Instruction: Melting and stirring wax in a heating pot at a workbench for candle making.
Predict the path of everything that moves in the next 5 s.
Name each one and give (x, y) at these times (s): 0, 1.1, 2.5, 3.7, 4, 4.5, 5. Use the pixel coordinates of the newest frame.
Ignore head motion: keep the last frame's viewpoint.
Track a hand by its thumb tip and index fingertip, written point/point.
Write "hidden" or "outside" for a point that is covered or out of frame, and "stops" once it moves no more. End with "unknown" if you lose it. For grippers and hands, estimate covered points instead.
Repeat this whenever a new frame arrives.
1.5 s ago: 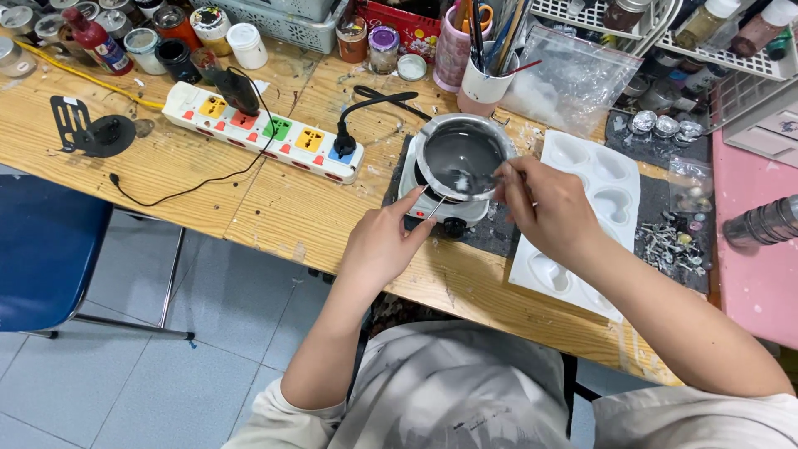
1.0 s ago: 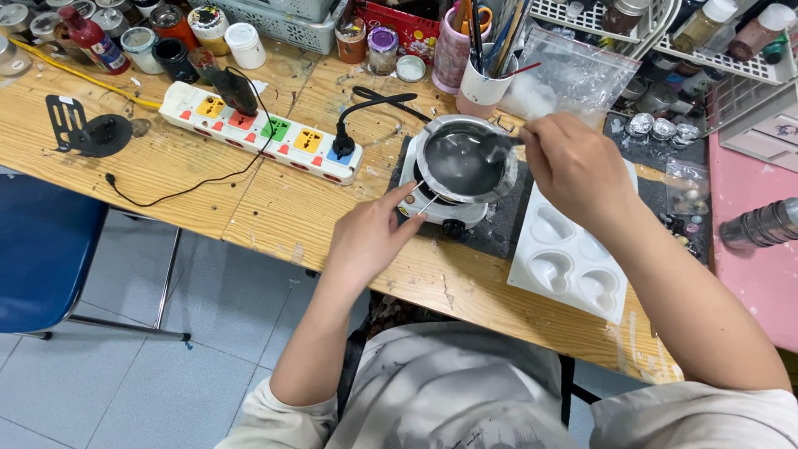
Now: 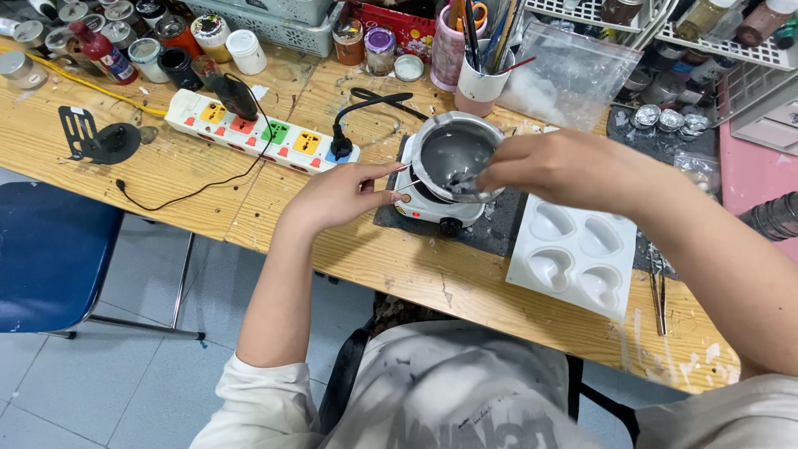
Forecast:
metal stirring spoon: (469, 185) (502, 152) (468, 178) (478, 163) stops
white silicone heart mold: (575, 231) (575, 231) (575, 231) (589, 224) (584, 219) (597, 219) (579, 210)
left hand: (401, 199)/(401, 167) (418, 227)/(409, 193) (446, 249)/(430, 215) (513, 250)/(532, 240) (477, 254)/(502, 253) (531, 267)/(512, 272) (499, 263)/(488, 264)
right hand: (517, 187)/(483, 188) (544, 132)/(530, 140) (496, 218)/(475, 200) (622, 262)/(633, 254) (618, 252)/(631, 242) (618, 225)/(631, 206) (601, 220)/(615, 200)

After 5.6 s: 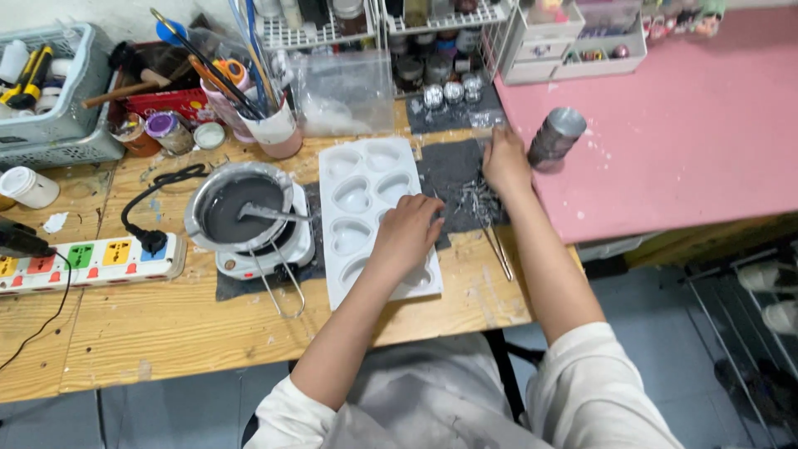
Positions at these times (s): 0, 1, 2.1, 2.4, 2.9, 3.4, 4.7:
small clear zip bag: (490, 127) (422, 175) (446, 183) (436, 193) (441, 198) (437, 208) (419, 205)
left hand: (442, 221)/(440, 211) (410, 174)/(417, 174) (460, 213)/(428, 150) (449, 211)/(439, 162) (447, 217)/(443, 167) (443, 227)/(445, 165) (420, 218)/(419, 173)
right hand: (489, 144)/(496, 132) (440, 176)/(439, 150) (457, 180)/(455, 186) (447, 190)/(458, 190) (458, 200)/(453, 185) (454, 215)/(453, 198) (434, 202)/(429, 199)

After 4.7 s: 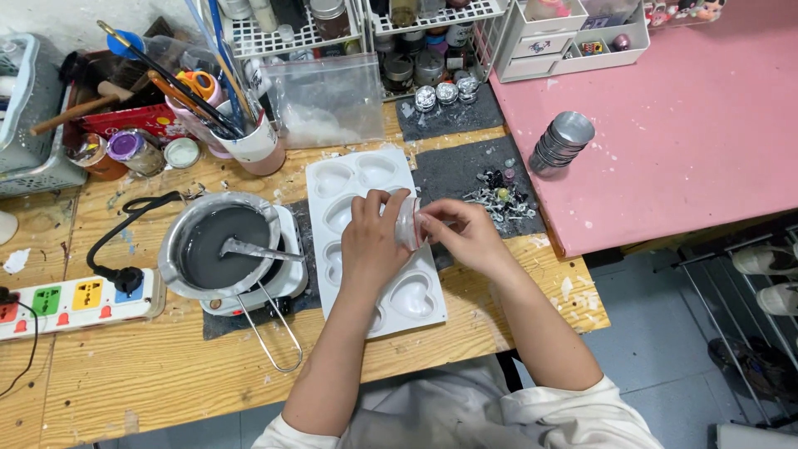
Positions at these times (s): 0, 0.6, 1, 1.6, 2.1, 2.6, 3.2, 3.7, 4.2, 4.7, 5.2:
small black wax chip: (494, 180) (494, 180) (494, 180) (494, 180) (494, 180) (494, 180) (494, 180) (494, 180) (494, 180) (490, 178) (475, 173)
left hand: (410, 239)/(406, 192) (415, 244)/(405, 196) (421, 240)/(407, 198) stops
right hand: (425, 222)/(419, 217) (418, 234)/(420, 227) (431, 216)/(432, 213) (492, 194)/(501, 188) (458, 200)/(464, 187) (505, 168)/(507, 161) (487, 175)/(495, 168) (466, 185)/(470, 178) (511, 161)/(511, 157) (479, 184)/(489, 180) (481, 167)/(482, 163)

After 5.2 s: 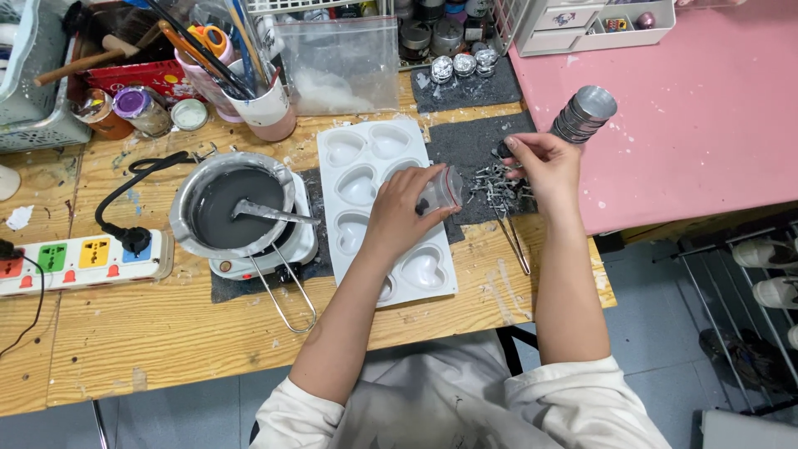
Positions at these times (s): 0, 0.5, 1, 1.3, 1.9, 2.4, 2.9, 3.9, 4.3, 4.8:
small yellow-green wax chip: hidden hidden hidden hidden hidden hidden hidden hidden (520, 172) (504, 157)
small black wax chip: (504, 148) (452, 184) hidden hidden hidden hidden hidden hidden hidden hidden
small black wax chip: hidden (503, 148) (503, 148) (503, 148) (503, 148) (491, 149) (457, 170) hidden hidden hidden
right hand: (512, 142)/(512, 138) (464, 183)/(466, 177) (516, 151)/(516, 145) (507, 158)/(513, 151) (507, 152)/(503, 140) (500, 156)/(500, 146) (471, 178)/(472, 165) (520, 173)/(525, 164) (521, 175)/(524, 167) (506, 158)/(517, 156)

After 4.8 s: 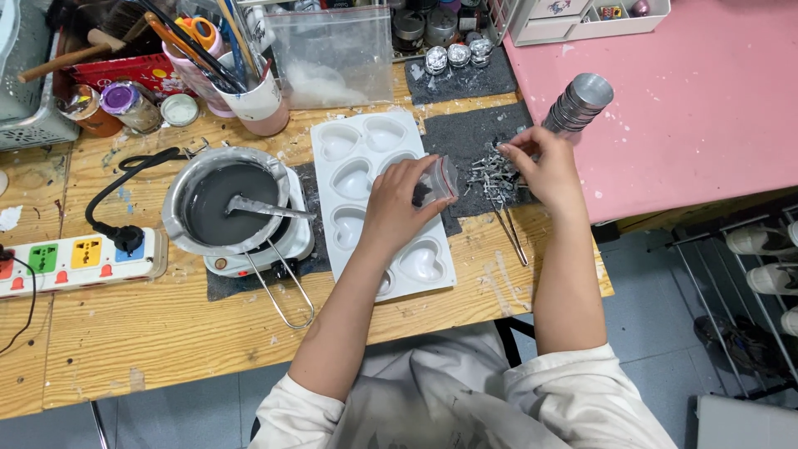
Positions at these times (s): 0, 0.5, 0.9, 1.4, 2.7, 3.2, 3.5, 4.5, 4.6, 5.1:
small yellow-green wax chip: (501, 148) (428, 196) (433, 186) (431, 186) hidden hidden hidden hidden hidden hidden
small pink wax chip: (521, 139) (521, 139) (521, 139) (521, 139) (520, 135) (489, 145) hidden hidden hidden hidden
right hand: (503, 149)/(514, 147) (497, 145)/(495, 139) (532, 176)/(535, 167) (528, 150)/(534, 148) (517, 141)/(527, 137) (493, 149)/(496, 142) (485, 166)/(481, 156) (509, 153)/(516, 149) (514, 149)/(521, 146) (462, 181)/(457, 170)

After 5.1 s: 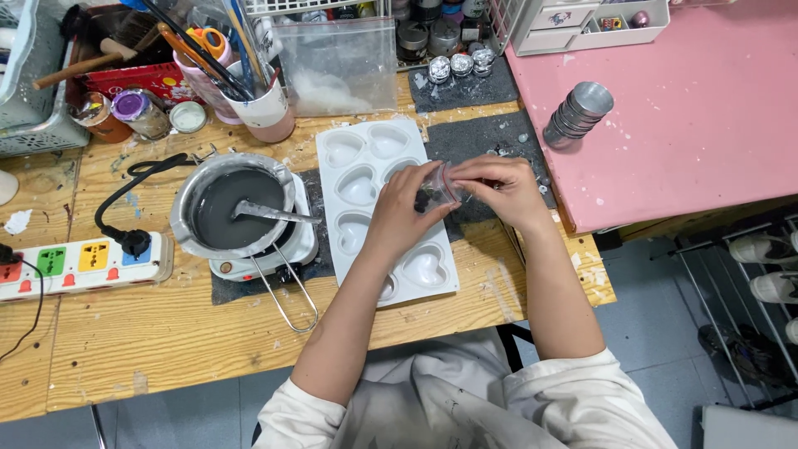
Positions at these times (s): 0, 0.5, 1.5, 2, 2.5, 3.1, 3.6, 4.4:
right hand: (460, 186)/(454, 175) (533, 141)/(525, 127) (454, 191)/(451, 184) (534, 180)/(530, 168) (537, 175)/(542, 164) (548, 200)/(545, 190) (542, 197)/(541, 190) (546, 183)/(558, 173)

